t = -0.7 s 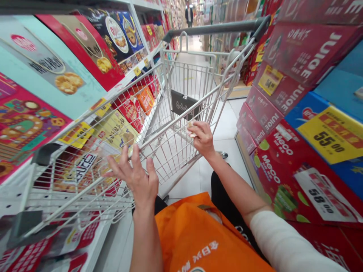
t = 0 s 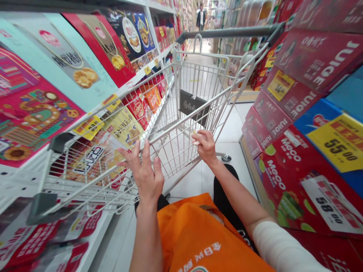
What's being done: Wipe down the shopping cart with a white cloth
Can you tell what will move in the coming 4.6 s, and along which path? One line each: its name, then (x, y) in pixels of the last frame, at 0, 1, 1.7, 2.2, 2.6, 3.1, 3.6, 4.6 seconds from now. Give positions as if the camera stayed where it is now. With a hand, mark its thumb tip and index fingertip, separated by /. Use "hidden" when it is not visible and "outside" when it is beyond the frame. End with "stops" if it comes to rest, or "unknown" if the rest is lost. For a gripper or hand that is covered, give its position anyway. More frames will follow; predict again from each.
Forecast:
metal wire shopping cart: (170, 127) (164, 127) (160, 130) (158, 130) (153, 130) (149, 130) (139, 134) (141, 130)
small crumpled white cloth: (196, 137) (188, 139) (179, 146) (173, 148) (166, 153) (163, 157) (159, 165) (156, 164)
left hand: (157, 159)/(148, 141) (141, 167)/(136, 151) (146, 164)/(140, 149) (137, 167)/(128, 152) (133, 169)/(123, 154) (130, 170)/(123, 154) (130, 172)/(128, 151) (103, 178)/(115, 182)
right hand: (200, 140)/(191, 137) (193, 145)/(183, 141) (185, 152)/(175, 148) (178, 155)/(168, 150) (173, 158)/(163, 155) (169, 159)/(159, 159) (166, 167)/(155, 166) (163, 169)/(150, 168)

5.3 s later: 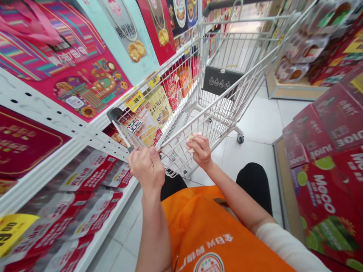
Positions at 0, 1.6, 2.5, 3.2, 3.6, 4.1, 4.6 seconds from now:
metal wire shopping cart: (199, 104) (193, 110) (202, 108) (209, 104) (213, 99) (216, 98) (216, 97)
small crumpled white cloth: (191, 142) (191, 156) (193, 161) (198, 159) (202, 147) stops
left hand: (151, 150)/(160, 156) (147, 183)/(157, 156) (163, 175)/(176, 147) (183, 161)/(188, 140) (199, 138)/(195, 134) (205, 132)/(195, 136) (205, 134)/(194, 134)
right hand: (196, 147)/(187, 146) (193, 161)/(183, 161) (183, 174)/(175, 175) (201, 163)/(195, 162) (207, 149)/(202, 149) (201, 151)/(199, 152) (204, 151)/(203, 146)

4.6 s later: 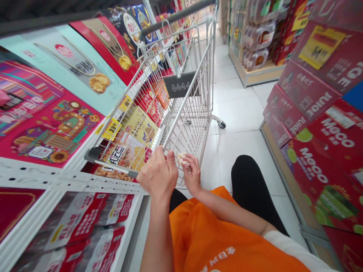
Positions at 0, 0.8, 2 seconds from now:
metal wire shopping cart: (171, 112) (169, 114) (168, 127)
small crumpled white cloth: (182, 159) (185, 153) (202, 138)
left hand: (169, 151)/(164, 152) (163, 161)/(157, 165) (121, 201)/(128, 188)
right hand: (185, 163)/(183, 159) (190, 158)/(183, 155) (205, 144)/(200, 138)

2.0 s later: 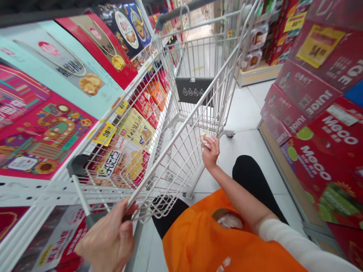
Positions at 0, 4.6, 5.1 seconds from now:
small crumpled white cloth: (205, 141) (225, 118) (219, 123)
right hand: (208, 146)/(202, 140) (223, 122)/(221, 119) (219, 128)/(216, 125)

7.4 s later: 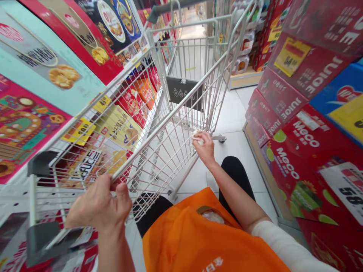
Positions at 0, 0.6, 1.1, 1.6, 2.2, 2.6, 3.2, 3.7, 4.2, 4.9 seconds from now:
metal wire shopping cart: (160, 130) (158, 131) (158, 130) (157, 131) (155, 129) (154, 128) (153, 128) (153, 128) (151, 129) (149, 127)
small crumpled white cloth: (197, 138) (195, 146) (192, 155) (194, 154) (188, 142) (184, 148) (184, 155) (182, 158) (184, 157) (176, 155)
left hand: (121, 183)/(116, 186) (125, 182)/(117, 192) (124, 182)/(118, 190) (120, 172)/(118, 184) (127, 167)/(124, 177) (128, 165)/(126, 174) (129, 164)/(126, 174) (130, 164)/(127, 172) (127, 161)/(129, 170) (130, 156)/(134, 162)
right hand: (197, 142)/(195, 139) (196, 146)/(193, 145) (191, 153)/(190, 152) (193, 153)/(191, 152) (189, 148)/(186, 146) (185, 152)/(183, 150) (186, 156)/(184, 156) (182, 160)/(180, 160) (184, 161)/(183, 160) (178, 158)/(177, 158)

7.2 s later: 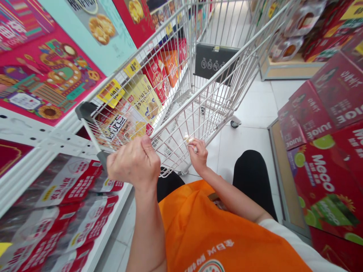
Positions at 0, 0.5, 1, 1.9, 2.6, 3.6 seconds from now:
metal wire shopping cart: (188, 92) (189, 92) (188, 94) (201, 90) (214, 84) (213, 83)
small crumpled white cloth: (189, 141) (192, 147) (188, 149) (197, 145) (197, 146) (195, 151)
left hand: (144, 139)/(147, 150) (146, 137)/(149, 149) (148, 136)/(152, 146) (180, 124)/(178, 135) (172, 128)/(164, 148) (181, 125)/(177, 139)
right hand: (191, 147)/(188, 148) (194, 150)/(192, 151) (189, 152)/(186, 153) (198, 149)/(196, 150) (200, 151)/(196, 151) (200, 154)/(197, 147)

